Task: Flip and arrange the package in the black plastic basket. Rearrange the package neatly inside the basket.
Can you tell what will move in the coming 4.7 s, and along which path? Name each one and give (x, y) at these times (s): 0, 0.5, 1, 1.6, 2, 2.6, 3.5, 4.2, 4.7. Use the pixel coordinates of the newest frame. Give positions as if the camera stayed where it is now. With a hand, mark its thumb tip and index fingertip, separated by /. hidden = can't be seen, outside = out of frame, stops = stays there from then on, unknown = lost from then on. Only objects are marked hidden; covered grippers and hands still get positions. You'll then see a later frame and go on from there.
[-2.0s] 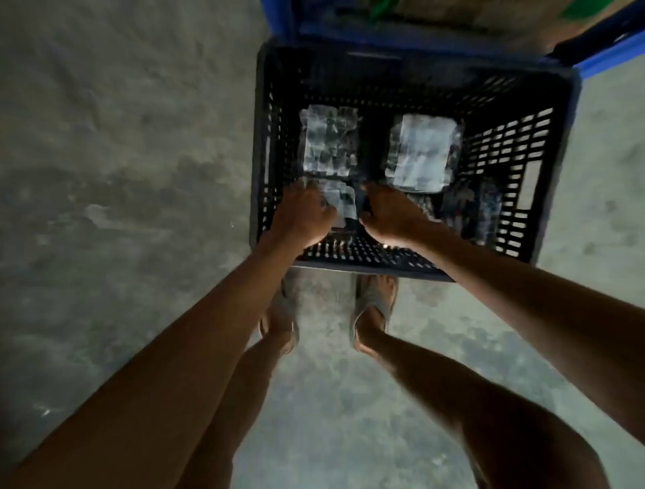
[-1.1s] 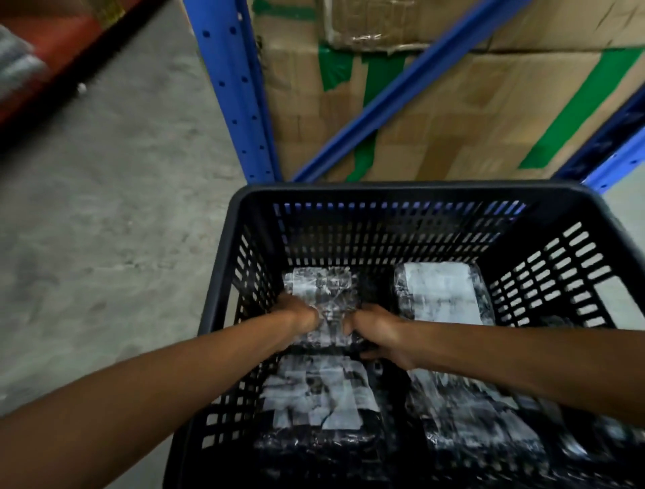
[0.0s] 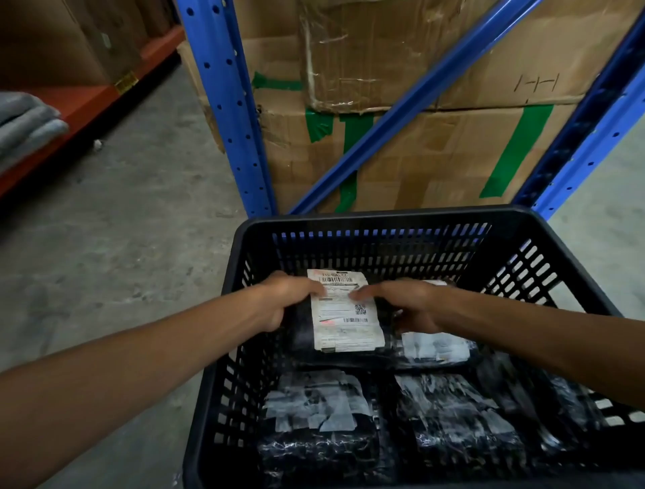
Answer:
black wrapped parcel with white label: (341, 318) (320, 328) (318, 323) (317, 329) (317, 329) (317, 329) hidden hidden hidden
black wrapped parcel with white label: (321, 421) (321, 421) (321, 421) (321, 421) (326, 417) (323, 383) (317, 319) (323, 338) (323, 338)
black wrapped parcel with white label: (435, 333) (435, 333) (435, 333) (435, 333) (435, 333) (435, 333) (435, 333) (435, 333) (418, 311)
left hand: (328, 294)/(322, 291) (304, 313)/(296, 304) (298, 318)/(289, 308) (308, 378)/(301, 380) (332, 469)/(315, 406) (322, 343)/(304, 364) (300, 301)/(290, 297) (372, 324)/(358, 270) (398, 345)/(399, 296)
right hand: (351, 297)/(355, 306) (328, 329)/(339, 320) (325, 326)/(344, 314) (334, 363)/(332, 363) (341, 414)/(334, 411) (361, 367)/(350, 347) (335, 317)/(341, 311) (426, 314)/(416, 285) (450, 338)/(434, 300)

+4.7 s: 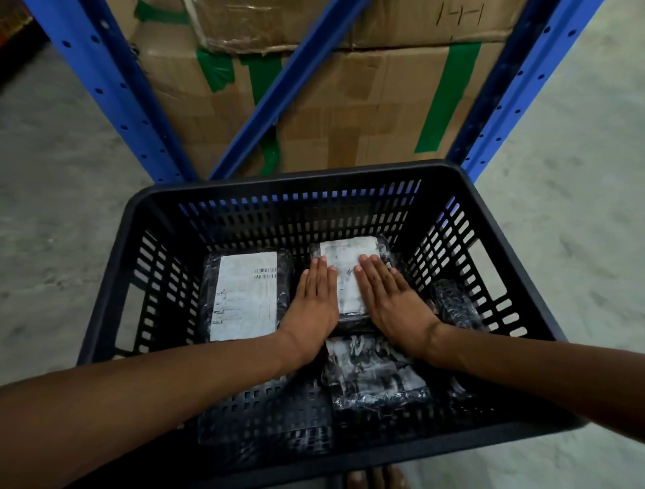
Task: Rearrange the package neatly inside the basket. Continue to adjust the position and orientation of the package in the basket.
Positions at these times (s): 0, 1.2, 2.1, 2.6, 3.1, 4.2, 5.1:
black wrapped parcel with white label: (350, 276) (238, 282) (238, 289) stops
black wrapped parcel with white label: hidden (360, 297) (360, 297) (360, 297) (358, 283) (363, 268) (346, 292)
left hand: (330, 312)/(329, 263) (209, 252)/(196, 259) (205, 273)/(200, 277) (346, 324)/(341, 267) (353, 315)/(322, 277) (332, 233)/(316, 247) (329, 282)/(296, 261)
right hand: (378, 301)/(363, 265) (253, 264)/(259, 253) (253, 261)/(292, 241) (383, 297)/(382, 251) (373, 290)/(383, 259) (383, 248)/(380, 244) (359, 277)/(373, 263)

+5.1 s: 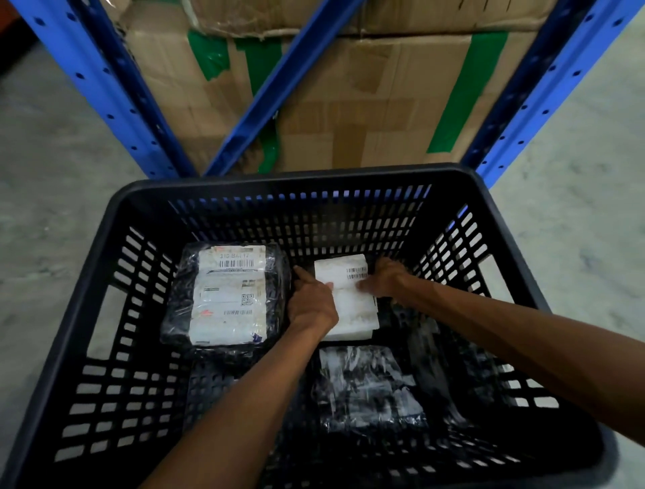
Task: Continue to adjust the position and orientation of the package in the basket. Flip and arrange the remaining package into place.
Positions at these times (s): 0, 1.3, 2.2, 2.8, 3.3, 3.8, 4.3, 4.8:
black wrapped parcel with white label: (345, 298) hidden (346, 345) stops
black wrapped parcel with torn label: (367, 389) (363, 338) (342, 288) stops
black wrapped parcel with white label: (445, 363) (445, 363) (445, 363) (445, 363) (442, 358) (438, 354) (368, 250) (346, 273)
left hand: (327, 288)/(293, 264) (290, 251)/(311, 356) (316, 290)/(288, 277) (367, 328)/(341, 275) unknown
right hand: (359, 284)/(375, 269) (400, 335)/(422, 311) (353, 270)/(360, 271) (438, 257)/(446, 257) unknown

